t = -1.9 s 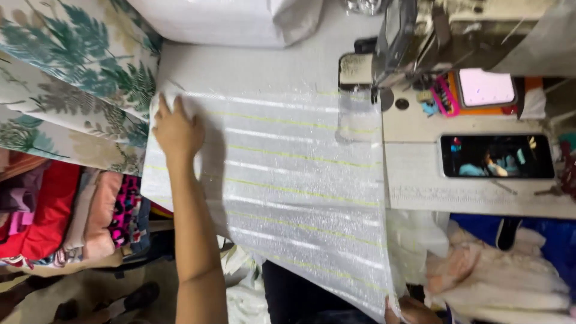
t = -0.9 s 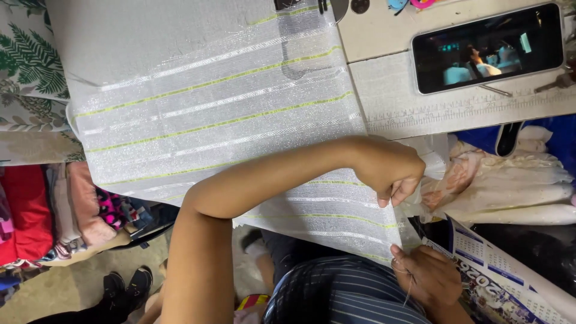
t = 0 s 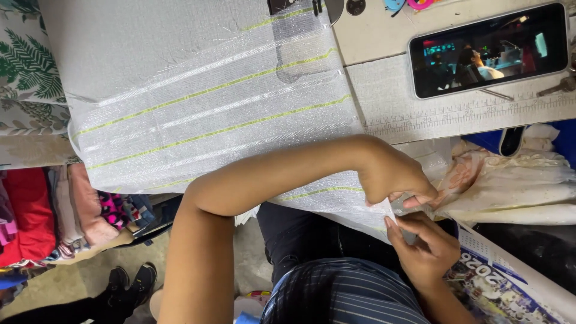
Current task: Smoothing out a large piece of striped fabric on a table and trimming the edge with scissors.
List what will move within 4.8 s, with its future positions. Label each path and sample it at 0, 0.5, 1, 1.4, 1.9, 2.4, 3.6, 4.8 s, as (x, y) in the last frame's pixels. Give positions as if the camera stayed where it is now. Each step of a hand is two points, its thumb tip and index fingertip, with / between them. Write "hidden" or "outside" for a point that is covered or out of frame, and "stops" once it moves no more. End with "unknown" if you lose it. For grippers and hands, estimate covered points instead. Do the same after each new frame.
white sheer fabric with yellow stripes: (225, 117) (222, 121) (210, 130) (214, 140) (207, 135) (206, 138) (200, 130) (198, 85)
left hand: (371, 205)/(404, 205) (383, 221)/(415, 208) (373, 228)/(409, 214) (351, 151)/(398, 141) (330, 81)/(346, 78) (335, 172)/(350, 150) (293, 108)/(312, 57) (111, 98)/(69, 71)
right hand: (387, 218)/(394, 218) (386, 216)/(387, 228) (373, 226)/(378, 228) (370, 232)/(362, 228) (371, 241)/(357, 234) (364, 221)/(353, 218) (346, 194)/(334, 190) (344, 159)/(330, 153)

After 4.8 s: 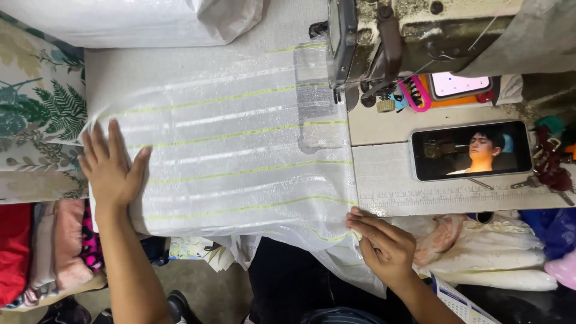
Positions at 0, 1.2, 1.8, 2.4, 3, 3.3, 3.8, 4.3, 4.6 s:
white sheer fabric with yellow stripes: (234, 148) (228, 139) (234, 147) (235, 150) (234, 143) (230, 140) (231, 140) (221, 156) (223, 144)
left hand: (146, 149)/(110, 120) (161, 181)/(135, 159) (168, 151)/(139, 119) (170, 118)/(140, 91) (148, 129)/(128, 103) (105, 194)/(89, 179) (133, 230)/(132, 233) (52, 87)/(57, 73) (312, 77)/(322, 54)
right hand: (359, 227)/(349, 222) (359, 198)/(347, 191) (359, 183)/(343, 176) (354, 173)/(337, 169) (352, 164)/(336, 156) (354, 160)/(335, 151) (356, 157)/(341, 149) (357, 162)/(339, 137) (357, 165)/(339, 135)

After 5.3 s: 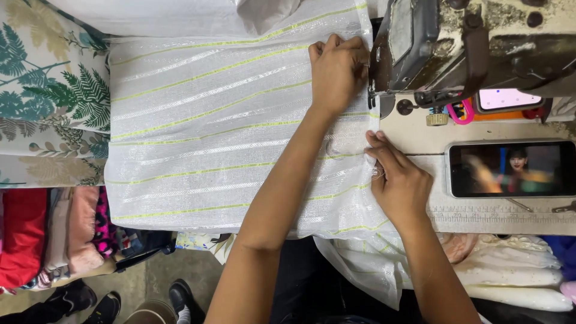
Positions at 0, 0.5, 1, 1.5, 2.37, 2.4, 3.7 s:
white sheer fabric with yellow stripes: (248, 140) (253, 140) (261, 146) (263, 167) (268, 187) (268, 188) (277, 180)
left hand: (357, 73)/(366, 69) (361, 54)/(369, 53) (179, 165)/(164, 143) (143, 134)/(118, 106) (410, 241)/(426, 215) (430, 256)/(446, 233) outside
right hand: (387, 166)/(366, 146) (392, 164)/(373, 149) (371, 207)/(394, 169) (355, 308)/(348, 290) outside outside outside

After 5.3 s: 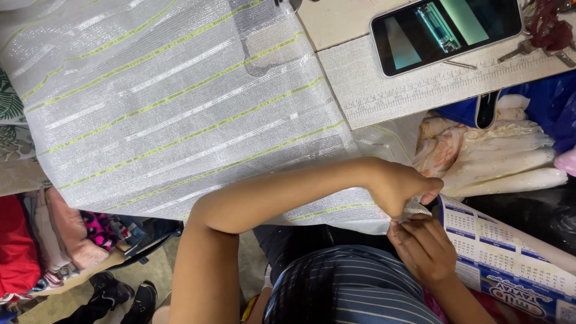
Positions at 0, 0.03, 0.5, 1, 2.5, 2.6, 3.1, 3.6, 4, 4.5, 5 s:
white sheer fabric with yellow stripes: (198, 117) (198, 117) (189, 121) (178, 122) (170, 131) (175, 129) (170, 122) (163, 119) (161, 118) (150, 112) (157, 104)
left hand: (394, 219)/(420, 205) (394, 220)/(420, 205) (385, 246)/(420, 238) (384, 260)/(428, 251) (344, 200)/(356, 193) (306, 140)/(322, 125) outside outside outside outside (63, 184)/(48, 182)
right hand: (392, 221)/(396, 228) (392, 221)/(397, 229) (408, 243)/(445, 247) (404, 270)/(395, 277) (384, 273)/(361, 247) (390, 273)/(357, 239) (340, 225)/(329, 223) (341, 217)/(326, 214) (337, 215)/(321, 210) (328, 204)/(317, 203) (324, 194)/(311, 190)

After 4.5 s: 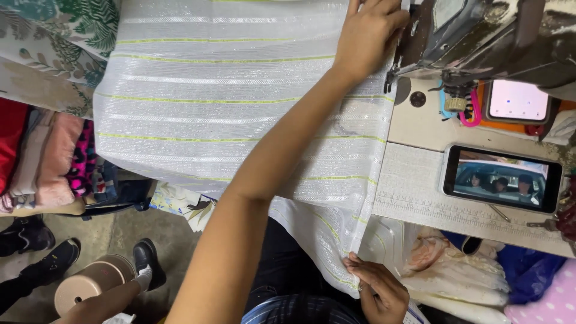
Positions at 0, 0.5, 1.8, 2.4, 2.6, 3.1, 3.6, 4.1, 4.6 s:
white sheer fabric with yellow stripes: (248, 117) (253, 112) (274, 105) (264, 111) (264, 110) (262, 109) (244, 104) (241, 105) (239, 101)
left hand: (394, 29)/(403, 24) (115, 129)/(101, 119) (205, 103)/(175, 49) (170, 47)/(170, 45) (163, 35)/(162, 37) (151, 24)/(148, 38) (380, 102)/(387, 56) (385, 120)/(389, 60) (385, 118)/(391, 58)
right hand: (356, 273)/(349, 268) (359, 263)/(351, 255) (368, 236)/(361, 228) (375, 218)/(365, 208) (373, 212)/(364, 201) (373, 198)/(364, 185) (375, 194)/(365, 181) stops

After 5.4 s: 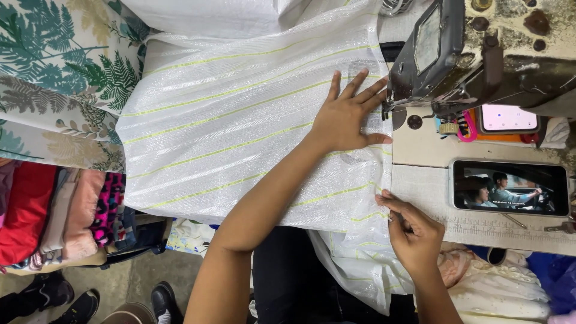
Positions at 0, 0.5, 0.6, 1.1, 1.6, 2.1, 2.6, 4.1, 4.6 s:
white sheer fabric with yellow stripes: (256, 140) (256, 135) (257, 134) (257, 133) (256, 136) (255, 136) (253, 139) (270, 159) (264, 164)
light blue thread snips: (438, 126) (438, 126) (438, 126) (438, 126) (438, 126) (438, 126) (438, 126) (425, 139) (406, 154)
left hand: (392, 142)/(387, 89) (388, 148)/(389, 84) (387, 150)/(389, 83) (384, 145)/(390, 69) (377, 90)/(381, 59) (371, 73)/(373, 48) (360, 62)/(368, 54) (326, 92)/(324, 96) (297, 81)/(294, 86)
right hand: (394, 212)/(382, 201) (392, 207)/(380, 194) (393, 204)/(381, 193) (399, 189)/(387, 178) (397, 172)/(380, 160) (395, 162)/(379, 147) (396, 153)/(378, 139) (431, 157)/(433, 140) (416, 170)/(416, 159)

